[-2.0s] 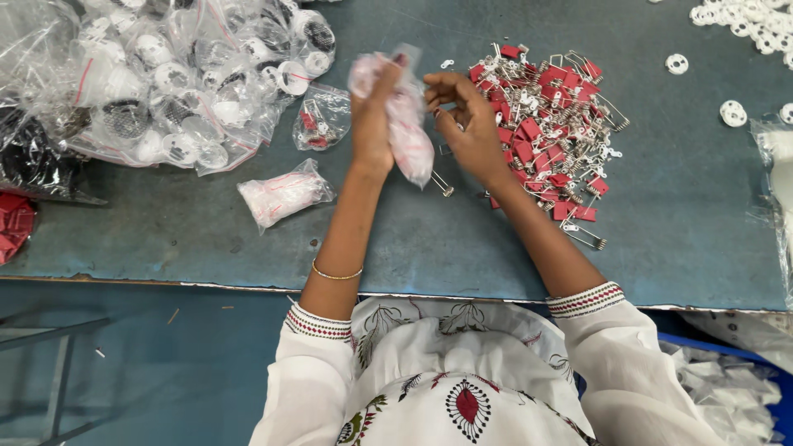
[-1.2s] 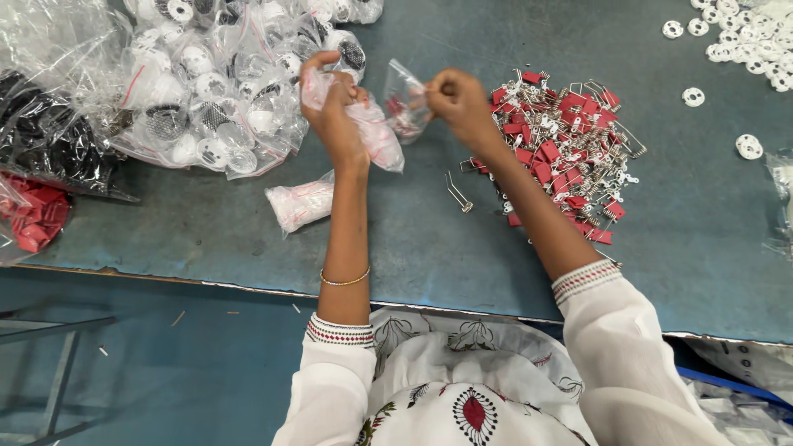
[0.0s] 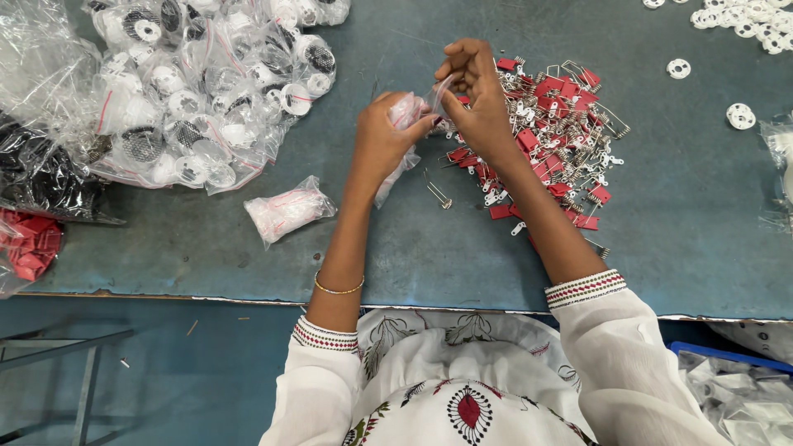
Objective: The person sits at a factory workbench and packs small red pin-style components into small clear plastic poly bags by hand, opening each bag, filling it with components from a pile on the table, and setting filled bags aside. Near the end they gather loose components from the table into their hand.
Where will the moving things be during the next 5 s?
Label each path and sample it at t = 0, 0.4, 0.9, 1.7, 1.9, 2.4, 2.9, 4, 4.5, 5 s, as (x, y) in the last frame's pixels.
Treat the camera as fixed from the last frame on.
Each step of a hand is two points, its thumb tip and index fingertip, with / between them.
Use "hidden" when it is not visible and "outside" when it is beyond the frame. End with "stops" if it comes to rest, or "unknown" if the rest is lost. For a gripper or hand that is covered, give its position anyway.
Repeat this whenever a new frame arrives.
bundle of small poly bags: (401, 139) (395, 147) (399, 152) (404, 158) (403, 149) (393, 119) (378, 124) (396, 141) (407, 142) (408, 143)
clear bag of red components: (441, 104) (430, 103) (425, 113) (422, 113) (424, 109) (422, 102) (415, 104) (526, 74) (531, 70) (528, 77)
left hand: (434, 120)/(421, 108) (418, 108)/(416, 112) (426, 118)/(424, 120) (423, 120)/(431, 127) (403, 100)/(410, 112) (413, 108)/(394, 98) (391, 111)/(387, 108) (400, 100)/(402, 106) (414, 104)/(414, 111) (415, 101)/(413, 110)
right hand: (440, 94)/(451, 52) (444, 90)/(464, 55) (433, 98)/(433, 114) (436, 109)/(436, 125) (440, 103)/(441, 120) (440, 98)/(452, 102) (419, 98)/(393, 120) (568, 32)/(559, 52) (550, 28)/(559, 30) (558, 18)/(565, 21)

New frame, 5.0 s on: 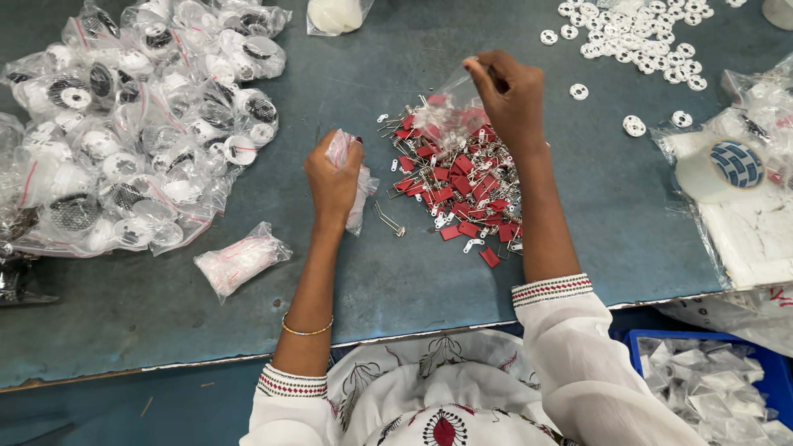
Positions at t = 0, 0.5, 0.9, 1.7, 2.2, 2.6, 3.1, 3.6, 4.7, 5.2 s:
bundle of small poly bags: (356, 180) (357, 178) (357, 177) (387, 256) (414, 267) (428, 274) (429, 273) (412, 265) (414, 319) (434, 315)
clear bag of red components: (451, 111) (448, 119) (454, 99) (434, 176) (425, 171) (444, 165) (440, 159) (398, 184) (391, 209) (429, 211)
crumpled small plastic pouches: hidden hidden hidden hidden hidden hidden hidden (414, 212) (456, 246) (483, 242)
left hand: (356, 141)/(356, 149) (361, 141)/(352, 146) (362, 144)/(358, 143) (410, 207)/(413, 202) (403, 201)/(399, 175) (420, 211)/(414, 182) (421, 207)/(426, 201) (364, 205)/(382, 211) (422, 245)/(422, 231) (457, 257)/(454, 247)
right hand: (469, 61)/(475, 62) (463, 64)/(472, 69) (494, 48)/(486, 63) (460, 118)/(457, 139) (414, 240)/(415, 198) (417, 225)/(418, 221) (429, 217)/(423, 211) (428, 217)/(417, 204) (467, 257)/(457, 238) (483, 241)/(484, 233)

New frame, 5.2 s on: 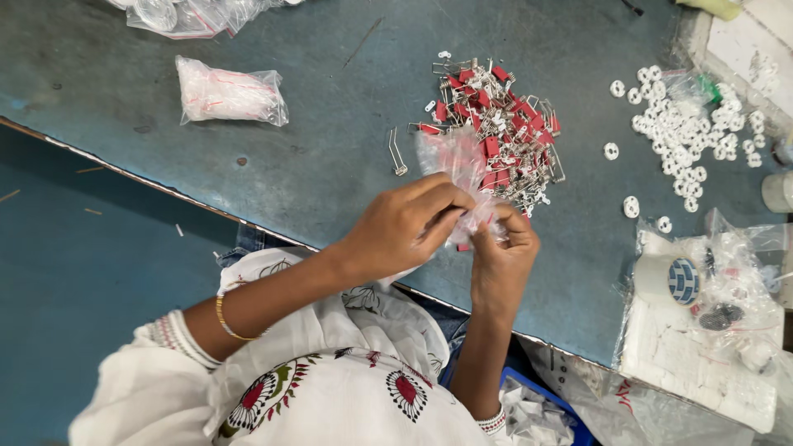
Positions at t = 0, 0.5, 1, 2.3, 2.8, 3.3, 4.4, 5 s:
bundle of small poly bags: (403, 258) (427, 263) (428, 263) (397, 262) (407, 255) (402, 262) (399, 271) (355, 250)
clear bag of red components: (451, 164) (475, 189) (471, 164) (413, 172) (403, 173) (393, 175) hidden (401, 184)
crumpled small plastic pouches: (481, 221) (525, 223) (492, 230) (475, 201) (465, 177) (469, 204) hidden hidden
left hand: (455, 218)/(460, 207) (463, 201)/(473, 189) (473, 214)/(486, 203) (454, 200)/(458, 191) (444, 180)/(443, 174) (456, 194)/(453, 189) (449, 208)/(451, 208) (390, 173)/(384, 189)
right hand: (476, 220)/(481, 215) (520, 221)/(538, 195) (485, 226)/(502, 218) (468, 206)/(477, 177) (448, 192)/(475, 160) (456, 188)/(461, 184) (458, 212)/(465, 224) (364, 307)/(368, 295)

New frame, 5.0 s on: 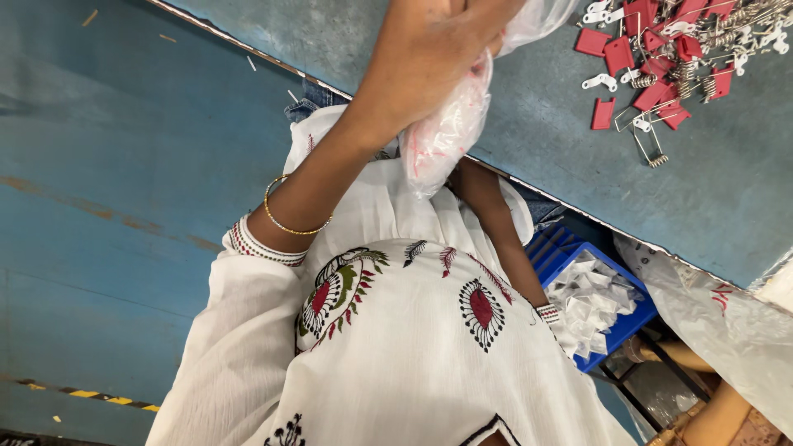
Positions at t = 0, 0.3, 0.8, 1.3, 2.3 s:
bundle of small poly bags: (446, 126) (416, 141) (469, 180) (484, 187) (507, 122)
clear bag of red components: (535, 17) (497, 29) (583, 84) (538, 33) hidden
crumpled small plastic pouches: hidden hidden (577, 137) (600, 113) (608, 85)
left hand: outside/(503, 27) (477, 5)/(455, 52) (567, 80)/(575, 62) (598, 98)/(610, 81) outside
right hand: (444, 173)/(450, 160) (452, 188)/(451, 171) (586, 170)/(591, 130) (593, 111)/(598, 100) (595, 56)/(606, 33)

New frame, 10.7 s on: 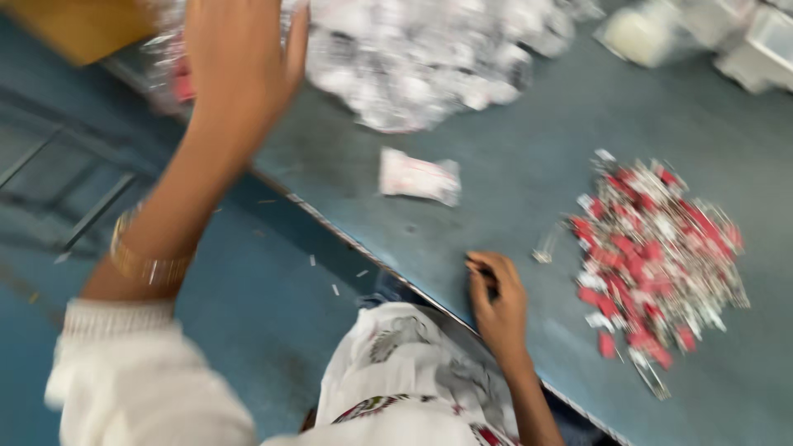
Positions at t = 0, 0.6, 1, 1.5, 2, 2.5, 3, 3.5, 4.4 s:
pile of red tabs and metal springs: (650, 258) (670, 249) (649, 230) (630, 232) (638, 230) (627, 234) (637, 233) (632, 227) (634, 235)
left hand: (288, 26)/outside (590, 263)/(614, 191) (591, 205)/(601, 160) (577, 200)/(597, 162) (592, 221)/(611, 190) (575, 196)/(594, 189) (615, 199)/(630, 158) (556, 272)/(624, 228) (624, 186)/(644, 188)
right hand: (475, 271)/(471, 256) (609, 283)/(686, 253) (598, 249)/(634, 203) (603, 257)/(622, 222) (596, 265)/(606, 224) (605, 242)/(620, 219) (669, 223)/(660, 200) (591, 310)/(606, 244) (716, 204)/(698, 201)

